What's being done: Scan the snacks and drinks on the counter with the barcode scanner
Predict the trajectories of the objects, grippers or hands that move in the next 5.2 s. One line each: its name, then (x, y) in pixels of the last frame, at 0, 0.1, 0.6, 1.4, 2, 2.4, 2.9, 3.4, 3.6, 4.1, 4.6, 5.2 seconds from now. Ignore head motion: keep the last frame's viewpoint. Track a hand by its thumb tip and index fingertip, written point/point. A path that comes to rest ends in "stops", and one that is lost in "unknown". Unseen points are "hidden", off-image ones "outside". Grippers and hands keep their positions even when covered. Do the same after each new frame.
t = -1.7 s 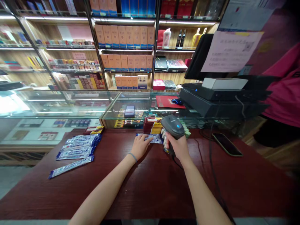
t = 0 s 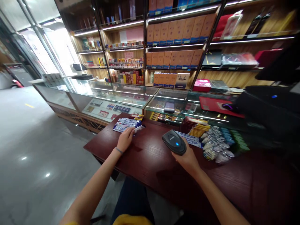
dark gray handheld barcode scanner: (174, 142) (177, 141) (181, 140) (191, 137) (221, 134) (222, 134) (213, 135) (187, 140) (179, 143) (177, 144) (180, 143) (185, 140)
blue and white snack stick packet: (135, 131) (143, 125) (160, 129) (161, 127) (188, 142) (190, 143) (190, 143) hidden hidden hidden hidden hidden
blue and white snack stick packet: (125, 131) (125, 131) (125, 131) (125, 131) (125, 131) (125, 131) (125, 131) (125, 131) (125, 131) (126, 131) (137, 124) (163, 128)
left hand: (134, 130)/(136, 130) (141, 125)/(143, 126) (161, 126)/(161, 124) (162, 127)/(162, 124) (183, 142)/(186, 143) (185, 144)/(190, 144) (185, 144)/(188, 139) (145, 132)/(148, 128) (129, 130)/(132, 127) (124, 131)/(128, 128) (135, 125)/(137, 122) (163, 127)/(161, 127)
right hand: (172, 151)/(175, 143) (175, 149)/(178, 141) (182, 147)/(185, 138) (188, 144)/(192, 136) (208, 137)/(217, 134) (210, 136)/(218, 134) (202, 138)/(210, 137) (182, 146)/(186, 138) (177, 150)/(178, 141) (174, 150)/(177, 143) (177, 150)/(179, 141) (183, 147)/(186, 137)

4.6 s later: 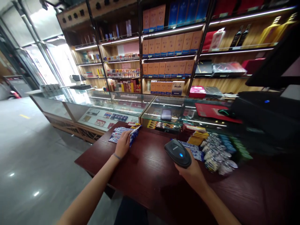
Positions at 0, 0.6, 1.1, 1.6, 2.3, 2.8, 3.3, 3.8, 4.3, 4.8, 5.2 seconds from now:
dark gray handheld barcode scanner: (178, 154) (184, 150) (182, 151) (205, 144) (232, 144) (230, 144) (219, 145) (208, 145) (180, 151) stops
blue and white snack stick packet: (133, 134) (160, 137) (159, 137) (170, 134) (190, 156) (192, 156) (188, 156) (188, 156) hidden hidden hidden
blue and white snack stick packet: hidden (121, 142) (121, 142) (121, 142) (121, 142) (121, 142) (121, 142) (121, 142) (121, 142) (122, 142) (126, 130)
left hand: (131, 135)/(133, 131) (160, 136)/(158, 136) (159, 136)/(158, 135) (167, 142)/(166, 137) (185, 157)/(189, 157) (183, 157)/(189, 157) (185, 157)/(189, 156) (164, 147)/(169, 145) (123, 141)/(127, 138) (121, 138)/(125, 133) (126, 133)/(129, 128)
right hand: (175, 162)/(177, 152) (183, 159)/(185, 147) (182, 160)/(182, 150) (197, 149)/(202, 145) (218, 146)/(226, 142) (217, 146)/(223, 143) unknown

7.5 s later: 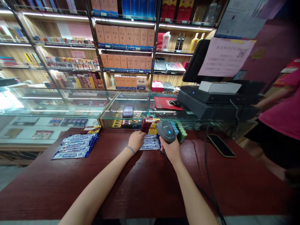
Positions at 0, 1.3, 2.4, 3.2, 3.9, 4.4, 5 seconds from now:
dark gray handheld barcode scanner: (166, 131) (115, 155) (129, 145) (153, 129) (169, 125) (163, 127) (121, 147)
blue and white snack stick packet: (70, 156) (74, 155) (111, 136) (126, 134) (149, 137) hidden hidden
left hand: (144, 136)/(146, 135) (74, 153)/(80, 146) (110, 134)/(110, 133) (125, 139)/(126, 135) (146, 140)/(149, 139) (130, 138)/(134, 133) (77, 153)/(82, 146)
right hand: (158, 136)/(163, 132) (117, 161)/(116, 152) (130, 153)/(131, 141) (148, 136)/(152, 127) (161, 129)/(166, 124) (154, 132)/(158, 131) (119, 157)/(122, 148)

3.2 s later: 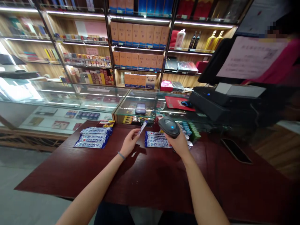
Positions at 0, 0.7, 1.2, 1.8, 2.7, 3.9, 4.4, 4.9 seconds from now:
dark gray handheld barcode scanner: (169, 128) (186, 125) (181, 126) (137, 142) (131, 152) (148, 138) (168, 127) (189, 124)
blue and white snack stick packet: (141, 130) (165, 135) hidden hidden hidden hidden hidden hidden
blue and white snack stick packet: (89, 146) (89, 146) (89, 146) (89, 146) (97, 146) (129, 131) (143, 127) (161, 136)
left hand: (140, 135)/(140, 131) (158, 138)/(161, 137) (144, 135)/(148, 130) (96, 143)/(99, 137) (93, 147)/(95, 146) (129, 132)/(130, 130) (140, 133)/(139, 129) (158, 142)/(160, 140)
right hand: (164, 134)/(168, 126) (178, 128)/(182, 123) (172, 130)/(175, 129) (136, 151)/(138, 143) (130, 159)/(132, 150) (148, 146)/(150, 138) (164, 134)/(167, 127) (181, 129)/(185, 127)

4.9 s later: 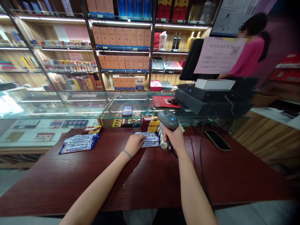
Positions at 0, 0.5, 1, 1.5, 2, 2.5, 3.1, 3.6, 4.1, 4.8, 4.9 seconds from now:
dark gray handheld barcode scanner: (168, 121) (170, 120) (160, 123) (132, 134) (116, 150) (122, 146) (117, 154) (116, 154) (141, 133) (169, 123) (170, 123)
blue and white snack stick packet: (76, 150) (76, 150) (76, 150) (76, 150) (76, 150) (81, 145) (87, 148) (88, 148) (112, 133) (148, 134) (150, 134)
left hand: (145, 141)/(147, 140) (145, 143)/(148, 141) (136, 141)/(137, 136) (94, 145)/(97, 140) (81, 151)/(82, 145) (82, 145)/(83, 143) (85, 141)/(89, 145) (87, 141)/(90, 144) (111, 138)/(111, 135) (147, 135)/(149, 135) (148, 135)/(150, 135)
right hand: (161, 126)/(165, 124) (163, 126)/(168, 125) (153, 129)/(157, 127) (129, 142)/(133, 136) (116, 158)/(118, 149) (120, 155)/(122, 145) (118, 161)/(118, 149) (118, 162)/(119, 152) (138, 141)/(141, 133) (162, 127)/(166, 125) (162, 127)/(166, 125)

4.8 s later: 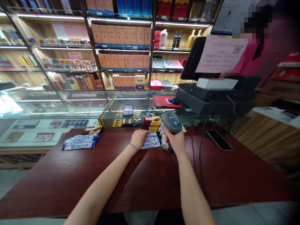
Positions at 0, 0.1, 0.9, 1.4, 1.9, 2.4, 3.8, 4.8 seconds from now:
dark gray handheld barcode scanner: (172, 123) (173, 123) (167, 124) (137, 134) (116, 153) (119, 153) (129, 143) (174, 123)
blue and white snack stick packet: (79, 147) (79, 147) (79, 147) (79, 147) (79, 147) (81, 143) (100, 144) (150, 136)
left hand: (148, 135)/(151, 135) (149, 135)/(151, 135) (143, 133)/(145, 132) (102, 138)/(105, 134) (81, 148)/(84, 144) (84, 144)/(86, 143) (101, 140)/(104, 137) (149, 138)/(152, 136)
right hand: (164, 128)/(168, 125) (165, 127)/(168, 126) (158, 129)/(162, 127) (134, 142)/(137, 135) (117, 161)/(118, 151) (120, 160)/(120, 152) (129, 151)/(131, 142) (166, 127)/(170, 128)

